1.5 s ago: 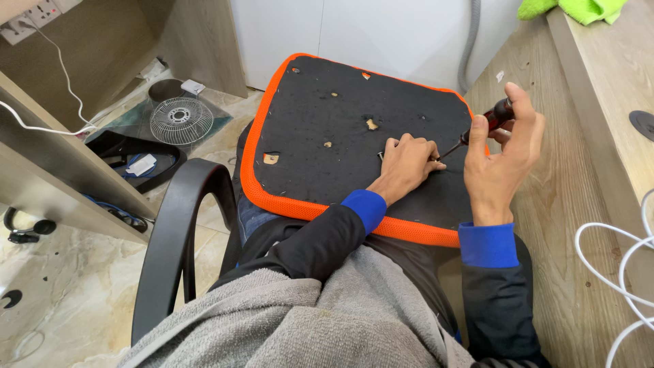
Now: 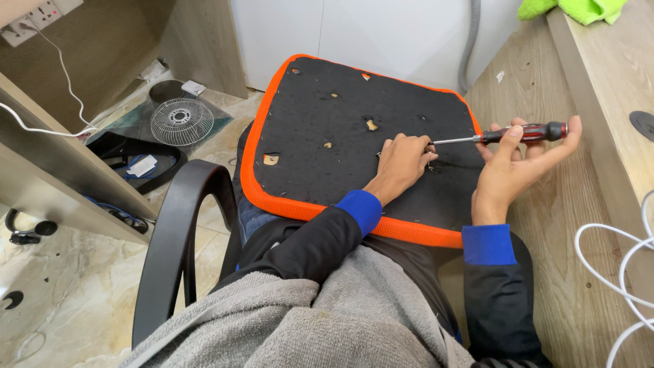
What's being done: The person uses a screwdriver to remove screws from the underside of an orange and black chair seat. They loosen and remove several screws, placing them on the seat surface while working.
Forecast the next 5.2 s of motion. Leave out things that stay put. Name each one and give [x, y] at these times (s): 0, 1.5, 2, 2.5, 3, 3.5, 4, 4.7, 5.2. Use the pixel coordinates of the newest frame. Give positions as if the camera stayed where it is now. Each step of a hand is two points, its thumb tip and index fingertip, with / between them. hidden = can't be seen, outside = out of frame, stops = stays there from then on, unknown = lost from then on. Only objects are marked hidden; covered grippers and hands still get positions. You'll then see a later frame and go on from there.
red and black screwdriver: [503, 135] [429, 175] [439, 173] [445, 171] [453, 170] stops
left hand: [435, 154]/[429, 152] [378, 141]/[375, 140] [390, 142]/[383, 137] [379, 164]/[381, 152] [382, 160]/[377, 155] [372, 146]/[370, 146] [389, 169]/[385, 158] [381, 161]/[375, 154] [390, 165]/[383, 157]
right hand: [511, 130]/[575, 120] [426, 142]/[441, 131] [450, 150]/[457, 130] [457, 144]/[468, 134] [468, 153]/[476, 142] stops

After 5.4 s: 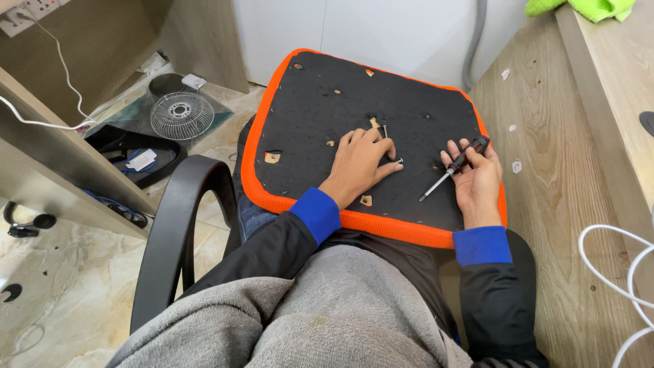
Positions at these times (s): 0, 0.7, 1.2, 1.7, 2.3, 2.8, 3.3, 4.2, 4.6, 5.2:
silver screw: [399, 162] [389, 154] [386, 154] [372, 163] [352, 175] [348, 185] [349, 179] [361, 199] hidden hidden
left hand: [399, 167]/[389, 156] [391, 159]/[386, 154] [395, 166]/[390, 144] [394, 147]/[389, 144] [348, 170]/[353, 168] [358, 188]/[352, 183] [357, 186]/[358, 180] [367, 208]/[366, 199] stops
right hand: [472, 148]/[478, 136] [472, 147]/[476, 136] [471, 147]/[475, 135] [470, 147]/[475, 135] [470, 148]/[474, 136] [469, 147]/[471, 138] [467, 148]/[472, 139] [467, 148]/[470, 139] [467, 146]/[471, 138] [455, 145]/[474, 128]

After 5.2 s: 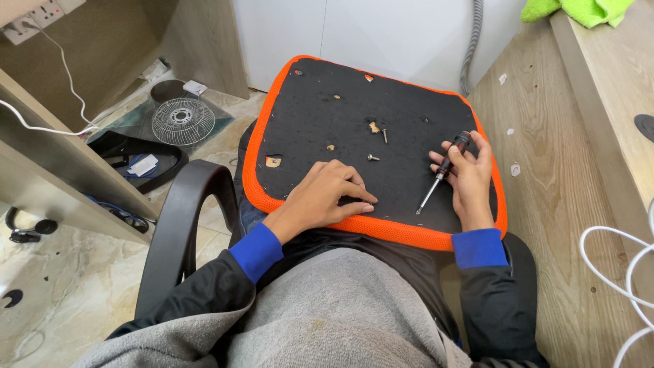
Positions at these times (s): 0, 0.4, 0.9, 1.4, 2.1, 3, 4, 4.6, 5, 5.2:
red and black screwdriver: [445, 169] [441, 151] [413, 168] [400, 181] [401, 175] [400, 165] [403, 162] [399, 166] stops
left hand: [370, 211]/[371, 204] [368, 206]/[364, 202] [356, 207]/[364, 201] [356, 207]/[364, 202] [355, 207]/[363, 200] [367, 207]/[366, 197] [369, 227]/[363, 199] stops
right hand: [455, 148]/[473, 131] [447, 129]/[479, 94] [409, 164]/[453, 134] [389, 184]/[432, 156] [391, 178]/[430, 146] [399, 166]/[430, 135] [415, 157]/[430, 116] [397, 159]/[420, 117] [400, 158]/[423, 121] [409, 154]/[422, 117]

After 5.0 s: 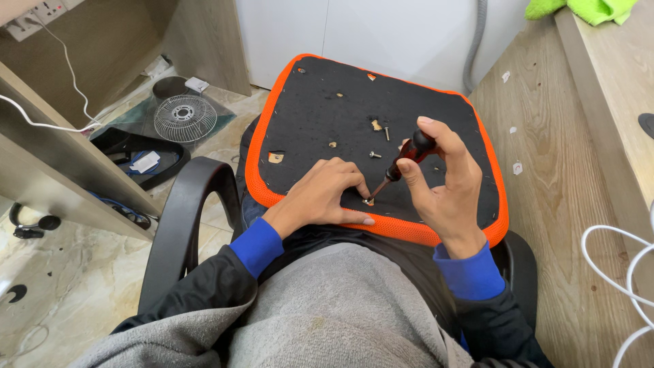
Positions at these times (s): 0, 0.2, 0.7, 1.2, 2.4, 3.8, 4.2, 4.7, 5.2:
left hand: [370, 226]/[361, 198] [371, 225]/[363, 199] [370, 225]/[362, 198] [370, 225]/[362, 199] [371, 225]/[363, 199] [351, 204]/[353, 185] [333, 166]/[312, 134] [314, 155]/[281, 117] [326, 167]/[302, 131]
right hand: [400, 155]/[423, 118] [410, 152]/[423, 114] [406, 168]/[424, 126] [393, 163]/[417, 122] [402, 156]/[429, 117] [402, 157]/[424, 120] [412, 153]/[430, 116] [410, 164]/[430, 130] [410, 151]/[431, 114]

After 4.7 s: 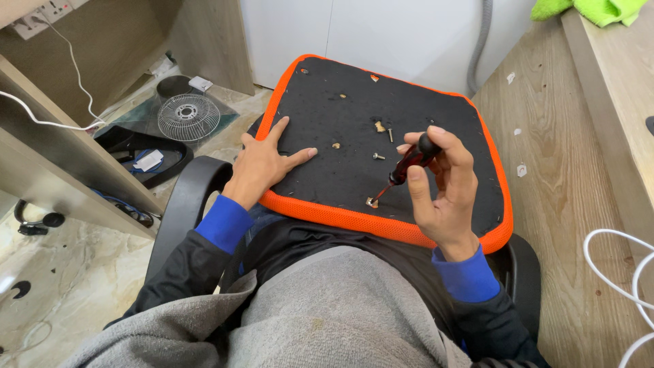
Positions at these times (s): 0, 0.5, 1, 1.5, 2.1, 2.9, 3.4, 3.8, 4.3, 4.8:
left hand: [315, 156]/[283, 118] [327, 169]/[304, 132] [373, 209]/[366, 154] [371, 207]/[363, 164] stops
right hand: [410, 166]/[430, 132] [410, 153]/[432, 117] [400, 158]/[423, 117] [393, 163]/[419, 122] [417, 162]/[428, 122] [413, 156]/[425, 119] [423, 159]/[436, 123] [422, 160]/[431, 121] [420, 161]/[439, 119] [414, 165]/[432, 119]

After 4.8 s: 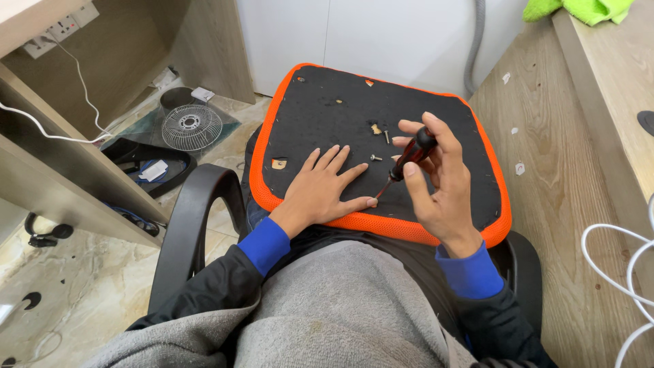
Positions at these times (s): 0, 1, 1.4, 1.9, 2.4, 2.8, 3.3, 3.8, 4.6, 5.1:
left hand: [373, 204]/[363, 165] [374, 205]/[363, 166] [375, 204]/[364, 164] [373, 204]/[362, 164] [373, 205]/[362, 166] [372, 206]/[363, 167] [373, 206]/[362, 167] [372, 206]/[361, 167] [364, 194]/[364, 167] [364, 194]/[364, 168]
right hand: [410, 165]/[426, 120] [424, 158]/[439, 113] [414, 155]/[431, 120] [414, 158]/[427, 118] [416, 159]/[422, 121] [418, 155]/[430, 117] [421, 159]/[429, 119] [407, 159]/[424, 119] [412, 161]/[420, 125] [402, 162]/[419, 123]

